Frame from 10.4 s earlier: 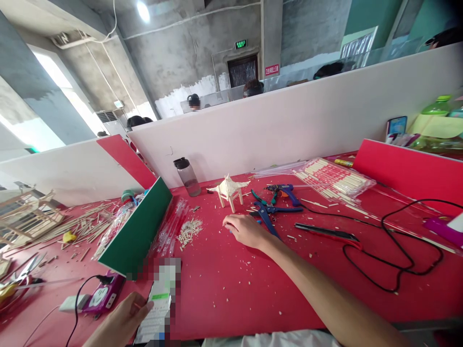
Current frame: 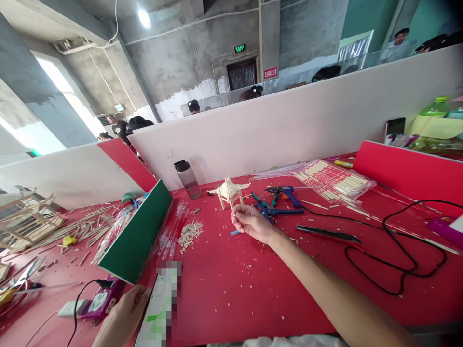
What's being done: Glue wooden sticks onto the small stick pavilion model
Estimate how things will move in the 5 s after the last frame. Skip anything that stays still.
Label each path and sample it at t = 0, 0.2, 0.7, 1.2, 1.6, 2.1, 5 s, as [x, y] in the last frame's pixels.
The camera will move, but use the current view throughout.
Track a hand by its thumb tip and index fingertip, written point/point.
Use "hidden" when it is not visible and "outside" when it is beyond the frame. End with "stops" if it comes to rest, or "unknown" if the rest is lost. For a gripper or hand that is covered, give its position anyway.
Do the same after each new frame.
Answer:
short wooden stick: [232, 206] [232, 207] [232, 206] [229, 221] [227, 226] [224, 233] hidden
right hand: [235, 215]/[234, 216] [235, 215]/[234, 216] [235, 216]/[235, 216] [231, 224]/[229, 221] [230, 225]/[227, 228] [224, 229]/[224, 229] [226, 246]/[225, 250]

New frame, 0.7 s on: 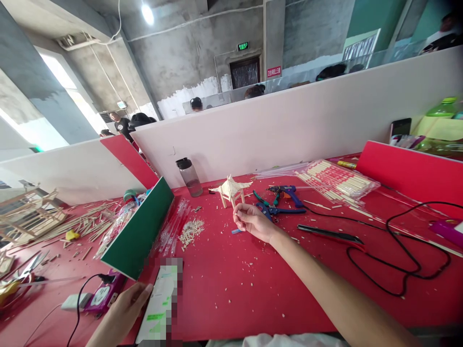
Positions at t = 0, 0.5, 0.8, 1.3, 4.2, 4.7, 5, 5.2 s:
smartphone: [161, 303] [161, 303] [161, 303] [161, 303] hidden [168, 283] [167, 280] [174, 251]
short wooden stick: [234, 204] [230, 219] [228, 224] [225, 231] hidden hidden hidden hidden
left hand: [155, 286]/[150, 301] [154, 284]/[151, 296] stops
right hand: [237, 214]/[236, 214] [232, 222]/[231, 219] [232, 224]/[228, 226] [226, 227]/[226, 227] [228, 244]/[226, 248] [226, 242]/[225, 246] [220, 247]/[216, 249] [199, 242]/[195, 235]

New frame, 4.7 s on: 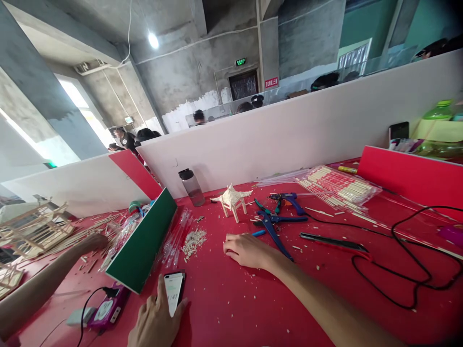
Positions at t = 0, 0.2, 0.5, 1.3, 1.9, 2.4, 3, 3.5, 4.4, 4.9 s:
smartphone: [171, 296] [170, 293] [176, 262] [253, 171] [239, 174] stops
short wooden stick: hidden hidden hidden [233, 255] [233, 255] [233, 255] [233, 255] [237, 239] [245, 212] [243, 209]
left hand: [175, 304]/[168, 280] [173, 297]/[160, 280] [181, 259]/[164, 244] [215, 171]/[211, 169] [221, 189]/[224, 190] [221, 191]/[224, 192] [218, 193]/[222, 191] [229, 189]/[230, 186] [232, 192]/[235, 194] [234, 191]/[234, 193]
right hand: [228, 252]/[228, 256] [222, 258]/[218, 260] [201, 253]/[197, 245] [262, 169]/[258, 167] [243, 172]/[242, 170] [247, 171]/[245, 170] [239, 228]/[237, 230] [239, 245]/[235, 246] [245, 213]/[246, 215] [243, 212]/[245, 213]

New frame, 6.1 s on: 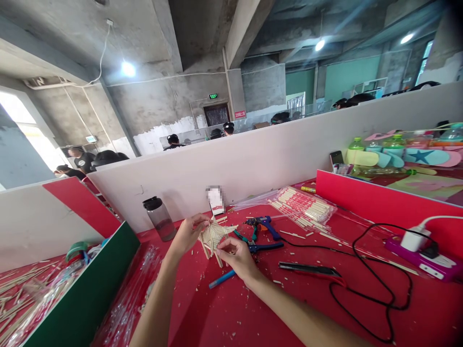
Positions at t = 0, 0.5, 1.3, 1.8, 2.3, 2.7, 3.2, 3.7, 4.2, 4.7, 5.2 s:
small stick pavilion model: [214, 235] [214, 236] [214, 236] [209, 239] [204, 245] [202, 248] [205, 244] stops
short wooden stick: [216, 249] [215, 250] [214, 249] [214, 252] [214, 254] [212, 258] [211, 254] [212, 257] [209, 259] stops
left hand: [210, 221]/[211, 224] [208, 222]/[208, 225] [208, 223]/[208, 226] [204, 227]/[204, 230] [198, 232]/[199, 236] [198, 234]/[198, 237] [200, 226]/[199, 232] [190, 215]/[192, 224] [197, 267]/[206, 249] [196, 273]/[209, 258] [195, 271]/[210, 259]
right hand: [215, 250]/[220, 251] [214, 251]/[218, 250] [213, 251]/[216, 251] [214, 254]/[217, 253] [214, 254]/[217, 254] [212, 258]/[216, 258] [212, 254]/[216, 255] [210, 259]/[215, 257] [210, 261]/[213, 261] stops

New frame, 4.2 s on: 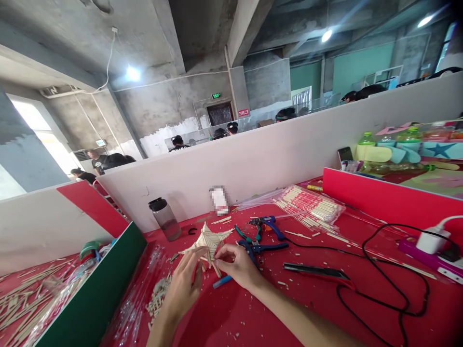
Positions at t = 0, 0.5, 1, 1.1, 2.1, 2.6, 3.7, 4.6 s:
blue pen: [225, 280] [225, 280] [225, 280] [225, 280] hidden hidden [235, 265] [236, 264]
translucent blue pen cap: [217, 284] [217, 284] [217, 284] [217, 284] [217, 293] [216, 297] stops
left hand: [201, 267]/[209, 249] [200, 273]/[213, 258] stops

